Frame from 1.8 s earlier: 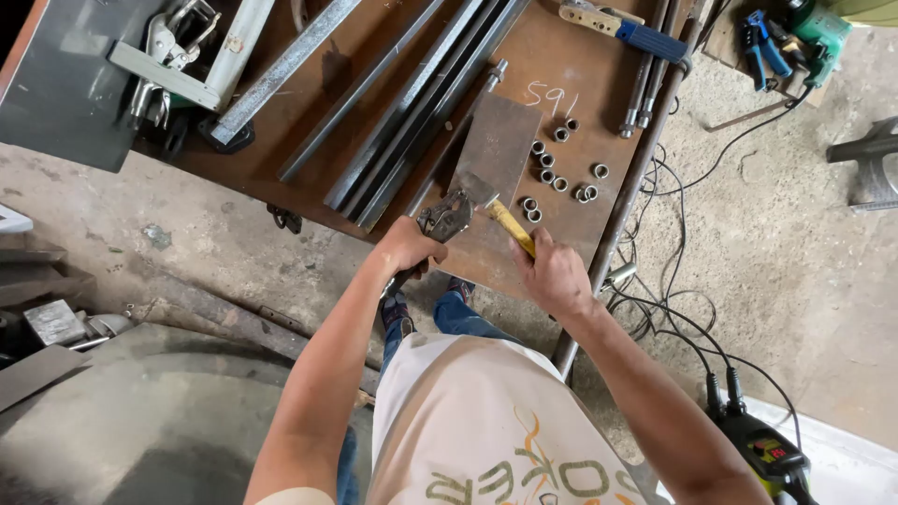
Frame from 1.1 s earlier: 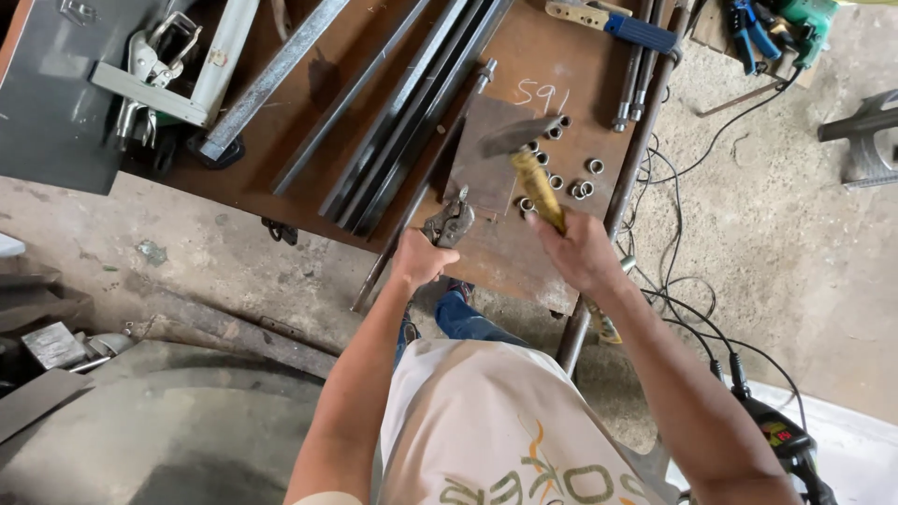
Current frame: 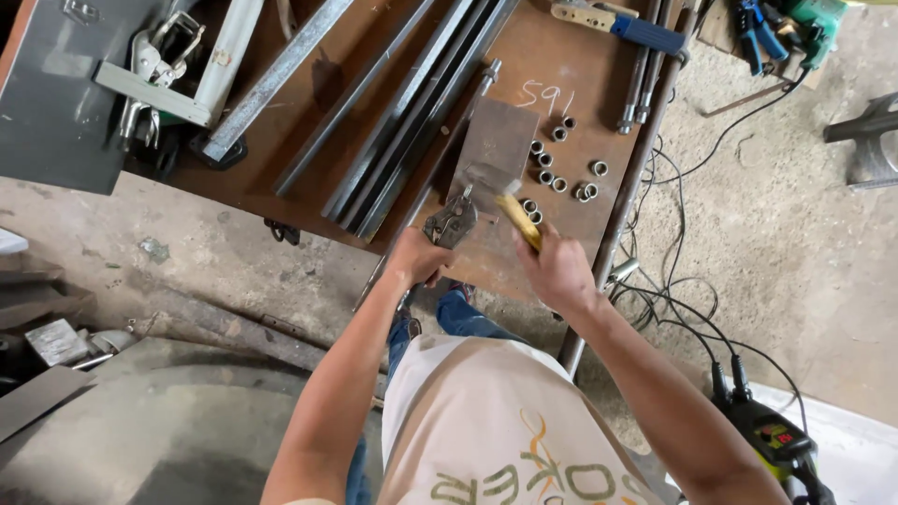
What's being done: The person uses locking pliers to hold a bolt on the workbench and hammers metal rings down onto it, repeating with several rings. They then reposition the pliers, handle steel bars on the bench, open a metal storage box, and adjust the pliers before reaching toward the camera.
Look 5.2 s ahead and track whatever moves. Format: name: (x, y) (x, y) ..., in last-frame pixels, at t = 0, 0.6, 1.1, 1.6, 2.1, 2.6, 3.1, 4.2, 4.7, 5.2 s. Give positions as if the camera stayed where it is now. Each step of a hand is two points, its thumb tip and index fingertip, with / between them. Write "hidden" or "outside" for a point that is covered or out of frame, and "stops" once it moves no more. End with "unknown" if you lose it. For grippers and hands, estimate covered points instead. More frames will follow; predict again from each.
locking pliers: (445, 231) (446, 259) (454, 246) (457, 244) (457, 252) (543, 243) (550, 263) (457, 267) (450, 291) (497, 290)
yellow-handled hammer: (521, 220) (571, 244) (555, 235) (575, 220) (558, 288) (557, 323) stops
small metal ring: (467, 191) (463, 207) (483, 214) (488, 213) (485, 212) (567, 193) (559, 214) (556, 244) stops
small metal ring: (599, 168) (599, 168) (599, 168) (599, 168) (599, 168) (599, 168) (599, 168) (599, 168) (579, 194) (572, 262)
left hand: (449, 259)/(437, 270) (458, 288)/(442, 285) (458, 272)/(445, 275) (463, 269)/(445, 274) (471, 282)/(463, 283) (567, 256)/(553, 275) (565, 276)/(556, 299) (461, 307)/(459, 305) (450, 323)/(451, 305) (479, 328)/(491, 292)
right hand: (519, 235)/(535, 242) (560, 270)/(573, 295) (539, 259)/(554, 273) (551, 245)/(554, 264) (561, 301)/(576, 300) (533, 315)/(531, 323) (571, 305)/(562, 312) (576, 195)/(579, 184) (564, 198)/(570, 199) (566, 251)/(560, 245)

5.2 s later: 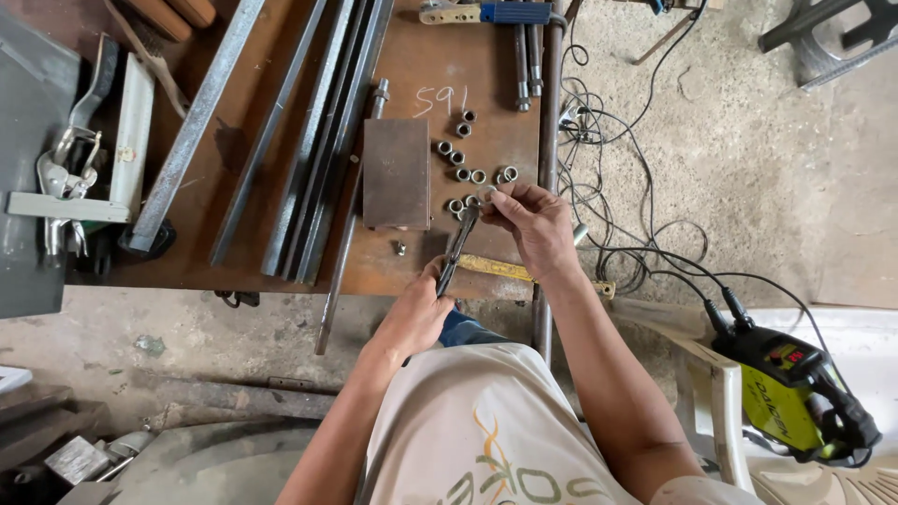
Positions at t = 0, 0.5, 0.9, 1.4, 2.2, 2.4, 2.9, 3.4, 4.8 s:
locking pliers: (453, 255) (461, 252) (460, 252) (460, 261) (459, 277) (461, 273) (458, 273) (414, 254) (409, 236)
yellow-handled hammer: (508, 271) (508, 271) (508, 271) (508, 271) (508, 271) (508, 271) (508, 271) (508, 271) (481, 220)
small metal ring: (487, 195) (478, 197) (480, 197) (473, 201) (468, 207) (469, 208) (467, 201) (426, 196) (419, 196)
left hand: (446, 296)/(449, 259) (451, 292)/(442, 256) (451, 287)/(436, 268) (465, 285)/(446, 281) (459, 314)/(444, 305) (466, 307)/(442, 307) (473, 297)/(454, 290) (430, 272)/(403, 274) (396, 258)/(388, 252)
right hand: (504, 196)/(499, 193) (499, 206)/(498, 205) (499, 205)/(499, 203) (491, 214)/(492, 209) (488, 216)/(494, 216) (489, 214)/(494, 216) (487, 214)/(491, 214) (507, 236)/(513, 233) (498, 243)/(518, 242)

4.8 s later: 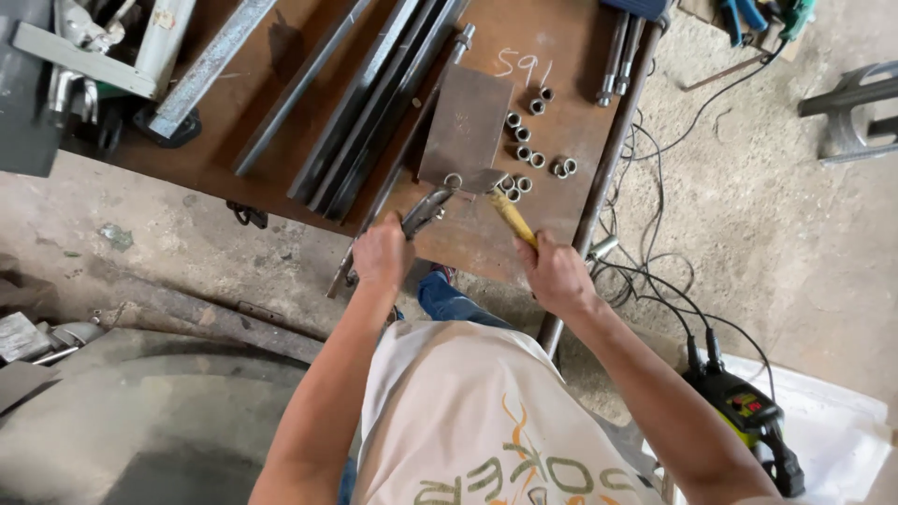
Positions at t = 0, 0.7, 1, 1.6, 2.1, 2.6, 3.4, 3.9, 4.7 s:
yellow-handled hammer: (514, 220) (498, 217) (514, 206) (503, 204) (523, 213) (498, 207) (504, 204) (550, 222) (529, 223)
left hand: (402, 236)/(395, 230) (403, 240)/(398, 232) (419, 249)/(405, 260) (430, 255)/(419, 261) (420, 251)/(405, 259) (423, 254)/(411, 259) (424, 254)/(413, 257) (404, 242)/(396, 232) (395, 235)/(393, 230)
right hand: (517, 244)/(534, 247) (521, 240)/(534, 236) (519, 234)/(534, 245) (508, 231)/(522, 245) (518, 236)/(535, 243) (512, 229)/(523, 237) (503, 223)/(520, 237) (540, 249)/(544, 267) (514, 236)/(529, 237)

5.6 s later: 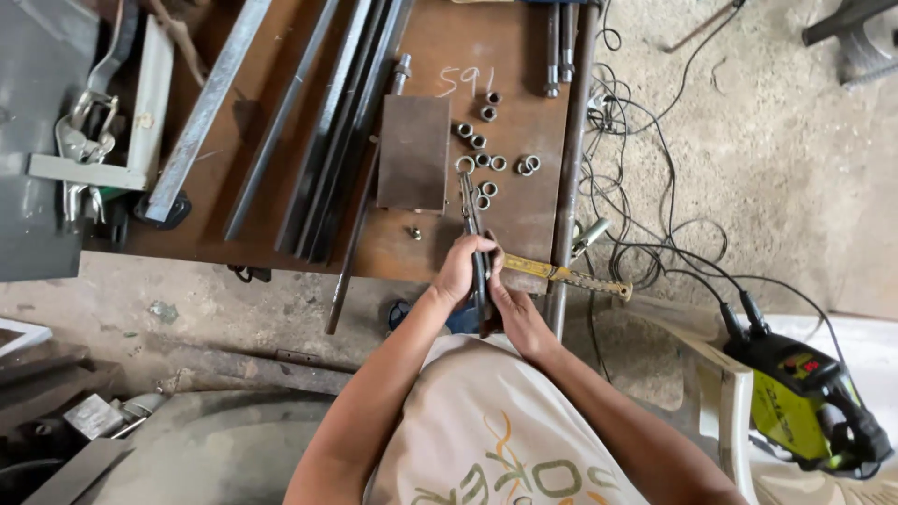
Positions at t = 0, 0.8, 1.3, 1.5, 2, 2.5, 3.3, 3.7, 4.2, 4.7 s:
locking pliers: (476, 238) (509, 241) (510, 248) (503, 254) (419, 264) (412, 271) (446, 267) (444, 265) (407, 243) (409, 243)
yellow-handled hammer: (540, 269) (540, 269) (540, 269) (540, 269) (540, 269) (540, 269) (540, 269) (540, 269) (540, 269) (509, 275)
small metal ring: (464, 166) (504, 184) (483, 203) stops
small metal ring: (532, 163) (532, 163) (532, 163) (532, 163) (532, 163) (506, 189) (481, 229) (478, 230) (416, 198) (419, 200)
left hand: (488, 241)/(493, 254) (518, 246)/(517, 267) (516, 262)/(523, 284) (505, 280)/(521, 296) (426, 300)/(423, 303) (412, 304)/(404, 283) (438, 305)/(417, 264) (439, 301)/(416, 275) (426, 259)/(402, 264) (417, 266)/(396, 254)
right hand: (494, 285)/(477, 293) (542, 281)/(534, 294) (546, 285)/(541, 302) (549, 290)/(542, 314) (526, 193)/(519, 177) (514, 195)/(515, 191) (498, 227)/(497, 225) (495, 226)/(494, 221) (476, 265)/(476, 255) (519, 276)/(532, 254)

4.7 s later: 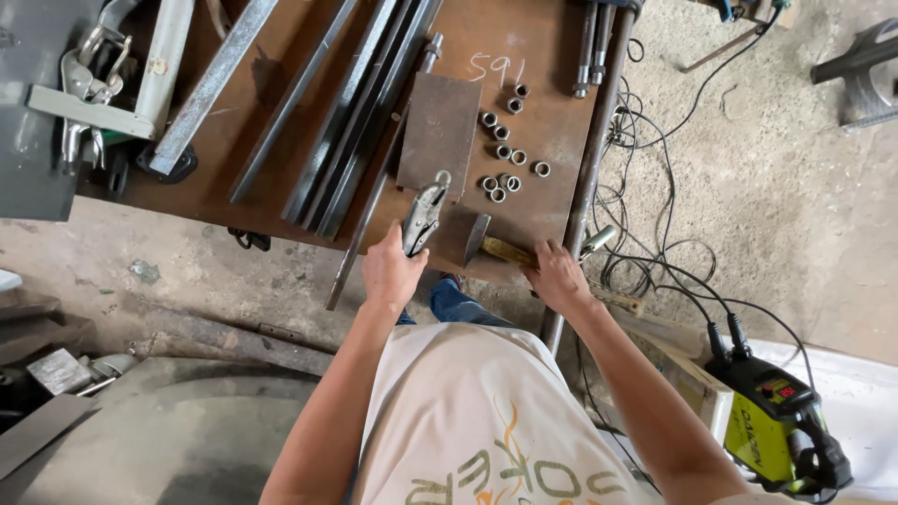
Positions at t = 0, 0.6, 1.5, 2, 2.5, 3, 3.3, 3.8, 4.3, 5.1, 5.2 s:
locking pliers: (420, 226) (425, 224) (426, 218) (421, 217) (427, 218) (424, 218) (422, 219) (422, 213) (419, 221) (450, 257) (462, 259)
yellow-handled hammer: (530, 260) (510, 226) (511, 215) (501, 193) (490, 191) (502, 177) (501, 162) (487, 184) (481, 198) (547, 278) (551, 285)
small metal ring: (442, 178) (461, 191) (451, 182) (441, 175) (441, 172) (441, 174) (439, 176) (434, 171) (434, 180) (465, 197) (477, 197)
left hand: (426, 250)/(405, 235) (401, 236)/(399, 231) (407, 244)/(399, 233) (420, 250)/(410, 244) (434, 258)/(424, 262) (425, 257)/(419, 261) (427, 258)/(419, 264) (428, 256)/(418, 266) (426, 262)/(416, 262) (472, 285)/(457, 278) (483, 286)/(471, 279)
right hand: (525, 270)/(539, 249) (515, 241)/(530, 249) (515, 233)/(533, 238) (502, 215)/(522, 224) (491, 213)/(510, 222) (501, 200)/(517, 209) (499, 191)/(515, 212) (493, 204)/(515, 210) (488, 213)/(509, 221) (543, 286)/(559, 274) (541, 292)/(555, 276)

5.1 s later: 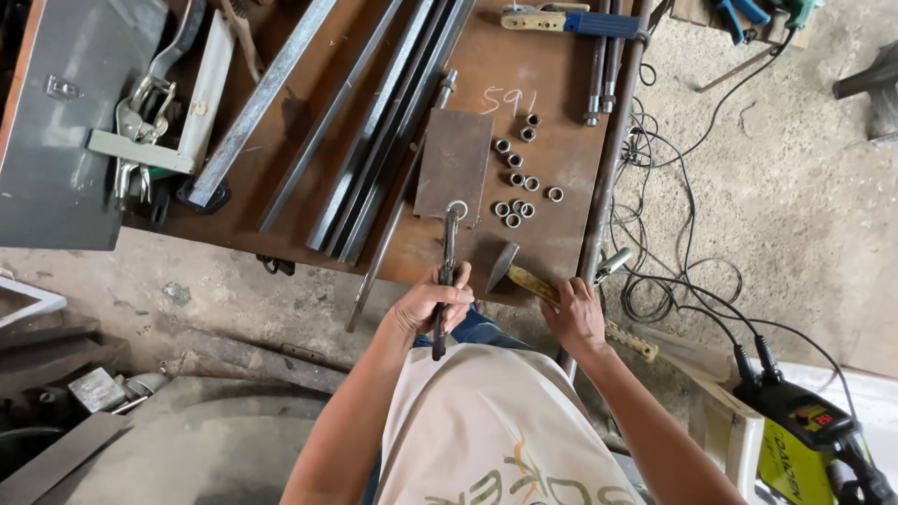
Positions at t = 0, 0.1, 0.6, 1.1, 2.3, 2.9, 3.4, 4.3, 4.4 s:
locking pliers: (446, 269) (457, 271) (527, 257) (521, 265) (423, 263) (424, 272) (429, 277) (437, 280) (450, 274)
small metal ring: (457, 210) (468, 210) (521, 206) (504, 220) (507, 210) (507, 210) (507, 210) hidden hidden
small metal ring: (532, 184) (532, 184) (532, 184) (532, 184) (532, 184) (519, 191) (520, 191) (504, 218) (504, 218)
small metal ring: (556, 194) (556, 194) (556, 194) (556, 194) (556, 194) (556, 194) (556, 194) (514, 213) (510, 217)
left hand: (467, 297)/(453, 290) (477, 297)/(465, 291) (538, 268)/(549, 273) (535, 272)/(531, 292) (433, 290)/(428, 278) (433, 295)/(429, 289) (436, 298)/(432, 297) (439, 300)/(431, 289) (446, 298)/(438, 279)
right hand: (542, 299)/(558, 288) (539, 305)/(553, 289) (547, 306)/(530, 312) (547, 303)/(541, 317) (529, 191)/(538, 175) (519, 195)/(525, 187) (524, 190)/(521, 195) (517, 214)/(519, 213) (512, 220)/(513, 219)

